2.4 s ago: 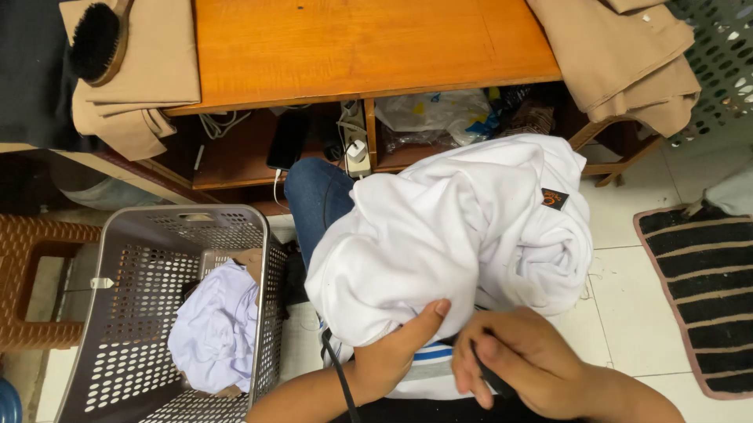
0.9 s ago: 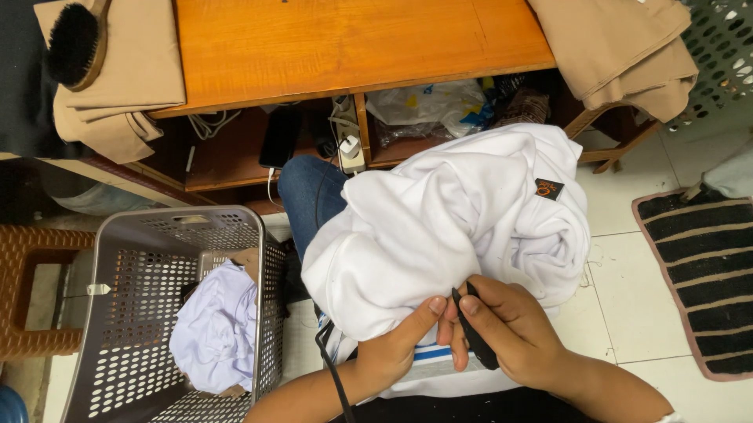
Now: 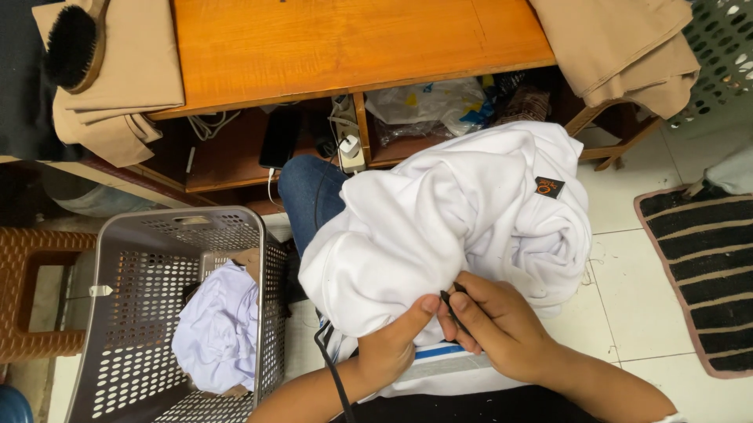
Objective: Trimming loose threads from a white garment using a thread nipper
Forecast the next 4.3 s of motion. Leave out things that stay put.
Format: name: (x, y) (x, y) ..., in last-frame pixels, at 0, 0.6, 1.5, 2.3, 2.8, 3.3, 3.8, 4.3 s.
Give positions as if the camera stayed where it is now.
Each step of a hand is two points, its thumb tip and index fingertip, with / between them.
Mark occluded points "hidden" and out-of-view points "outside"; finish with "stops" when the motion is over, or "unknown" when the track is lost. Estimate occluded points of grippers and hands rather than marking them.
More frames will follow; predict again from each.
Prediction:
black thread nipper: (456, 311) (467, 303) (450, 290) (447, 299) (445, 301) (458, 312) (447, 299) (485, 308)
left hand: (437, 297)/(452, 340) (432, 291)/(447, 301) (428, 296)/(423, 264) (431, 299)/(425, 266) (434, 308)/(442, 266) (431, 305)/(439, 268) (436, 304)/(441, 268) (443, 308)/(446, 270)
right hand: (454, 293)/(452, 330) (459, 295)/(472, 281) (450, 293)/(459, 290) (445, 303)/(454, 289) (447, 309)/(453, 295) (445, 310)/(457, 296) (448, 304)/(455, 296) (443, 304)/(454, 280)

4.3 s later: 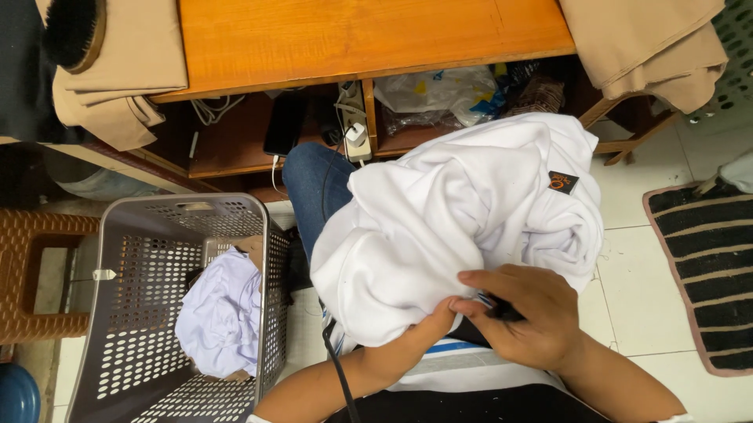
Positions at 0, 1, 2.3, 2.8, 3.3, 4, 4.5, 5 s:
black thread nipper: (499, 308) (496, 316) (513, 332) (513, 313) (525, 379) (496, 317) (532, 321) (504, 326)
left hand: (454, 305)/(457, 266) (450, 293)/(443, 250) (432, 286)/(425, 246) (435, 290)/(432, 247) (431, 285)/(422, 249) (445, 294)/(450, 255) (445, 293)/(443, 251) (448, 297)/(452, 261)
right hand: (454, 302)/(467, 278) (477, 286)/(472, 294) (465, 344)/(463, 317) (471, 282)/(474, 282) (492, 390)/(469, 375) (465, 289)/(471, 288) (477, 310)/(491, 301) (459, 290)/(463, 285)

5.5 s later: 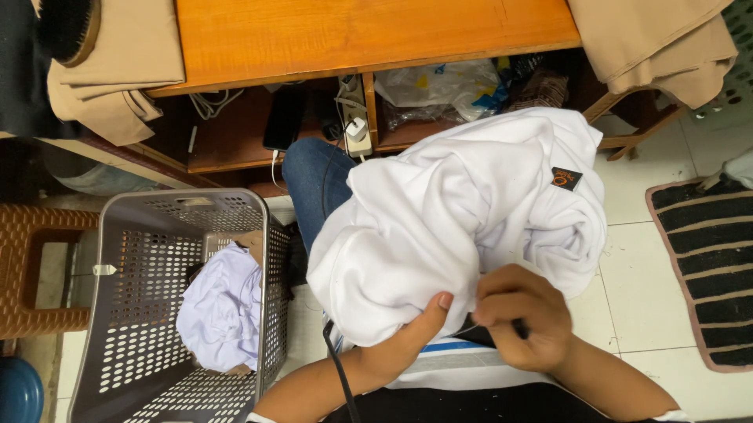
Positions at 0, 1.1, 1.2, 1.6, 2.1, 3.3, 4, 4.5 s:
black thread nipper: (519, 327) (463, 291) (463, 291) (474, 297) (513, 297) (472, 292) (558, 312) (599, 224)
left hand: (448, 297)/(444, 249) (451, 301)/(451, 257) (451, 301)/(452, 257) (449, 300)/(446, 252) (390, 285)/(398, 269) (317, 282)/(325, 218) (297, 277)/(309, 224) (394, 279)/(385, 247)
right hand: (483, 303)/(480, 315) (464, 293)/(471, 285) (465, 292)/(472, 285) (470, 302)/(480, 293) (465, 320)/(484, 269) (441, 280)/(437, 285) (518, 312)/(507, 319) (558, 205)/(571, 193)

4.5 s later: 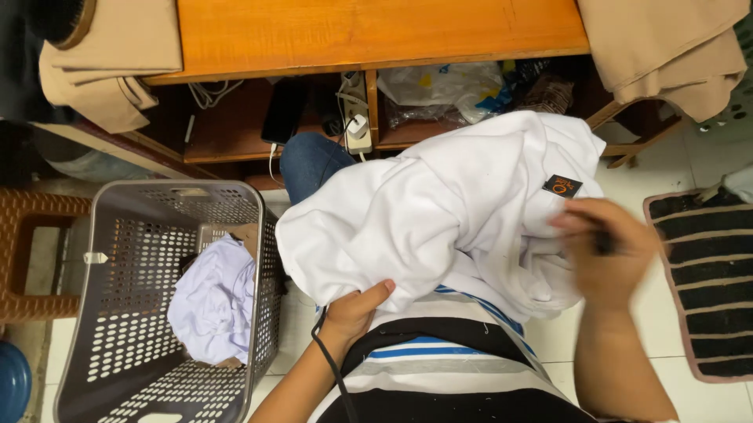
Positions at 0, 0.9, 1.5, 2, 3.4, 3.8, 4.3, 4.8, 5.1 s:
white garment with black label: (453, 214) (455, 215) (450, 201) (459, 196) (477, 204) (484, 198) (480, 231) (481, 224) (484, 221)
black thread nipper: (601, 239) (608, 160) (572, 222) (464, 277) (683, 99) (615, 66) (524, 339) (513, 326) (519, 308)
left hand: (390, 282)/(382, 249) (320, 266)/(356, 219) (288, 235)/(332, 195) (396, 281)/(388, 220) (329, 216)/(354, 191) (437, 262)/(428, 209) (454, 327)/(458, 286) (444, 325)/(454, 289) (443, 313)/(429, 324)
right hand: (560, 216)/(575, 205) (576, 117)/(578, 112) (534, 208)/(525, 219) (447, 270)/(457, 253) (646, 85)/(632, 90) (600, 59)/(579, 65) (472, 328)/(472, 300) (466, 302)/(467, 303) (484, 287)/(480, 312)

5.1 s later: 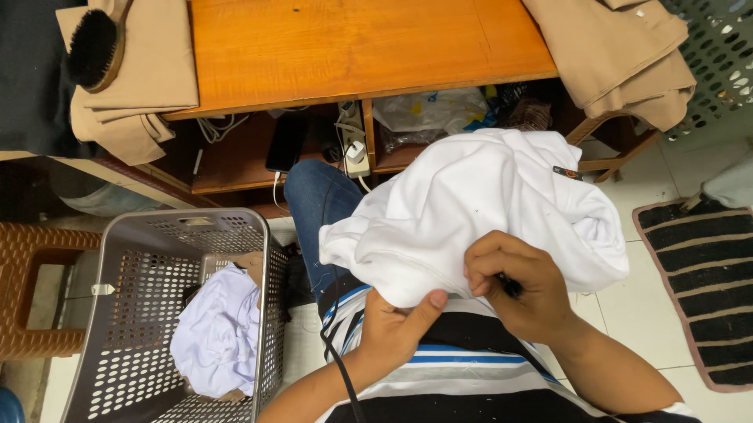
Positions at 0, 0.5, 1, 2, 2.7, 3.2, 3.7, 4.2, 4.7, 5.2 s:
black thread nipper: (509, 286) (507, 303) (548, 278) (506, 275) (534, 254) (550, 242) (476, 239) (491, 235) (491, 158) (743, 161)
left hand: (444, 297)/(432, 310) (453, 291)/(445, 290) (440, 281)/(433, 286) (441, 279)/(426, 306) (415, 290)/(405, 246) (378, 266)/(382, 222) (386, 288)/(407, 234) (387, 306)/(393, 258) (357, 312)/(370, 258) (346, 291)/(349, 241)
right hand: (478, 271)/(475, 292) (493, 284)/(482, 294) (527, 281)/(522, 266) (481, 273)/(480, 287) unknown

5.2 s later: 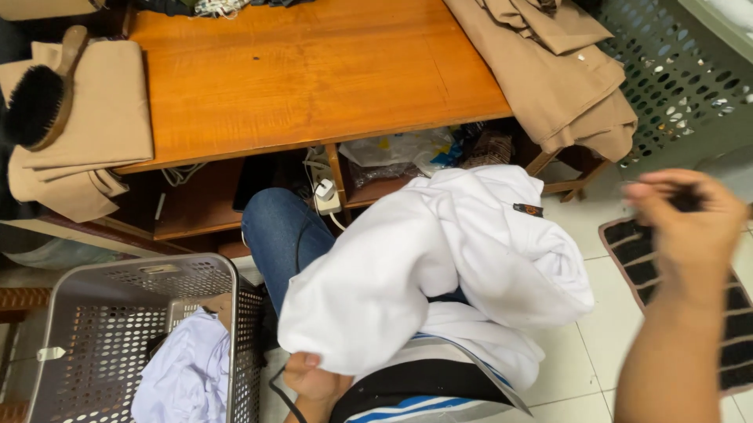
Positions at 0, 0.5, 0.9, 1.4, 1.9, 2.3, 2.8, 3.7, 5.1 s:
white garment with black label: (435, 268) (435, 267) (439, 255) (458, 218) (447, 244) (452, 245) (440, 270) (433, 270) (425, 265)
black thread nipper: (685, 200) (709, 270) (577, 226) (651, 146) (458, 274) (659, 234) (546, 205) (507, 259) (457, 243)
left hand: (313, 350)/(315, 292) (375, 369)/(359, 325) (352, 308)/(336, 277) (254, 269)/(277, 219) (378, 247)/(360, 237) (309, 275)/(295, 240) (357, 298)/(366, 283) (330, 339)/(341, 287) (330, 329)/(340, 288)
right hand: (629, 186)/(649, 178) (680, 248)/(676, 237) (548, 221)/(552, 213) (632, 130)/(635, 130) (452, 259)/(454, 246) (635, 208)/(621, 213) (536, 196)/(530, 189) (479, 241)/(484, 241) (454, 231)/(449, 232)

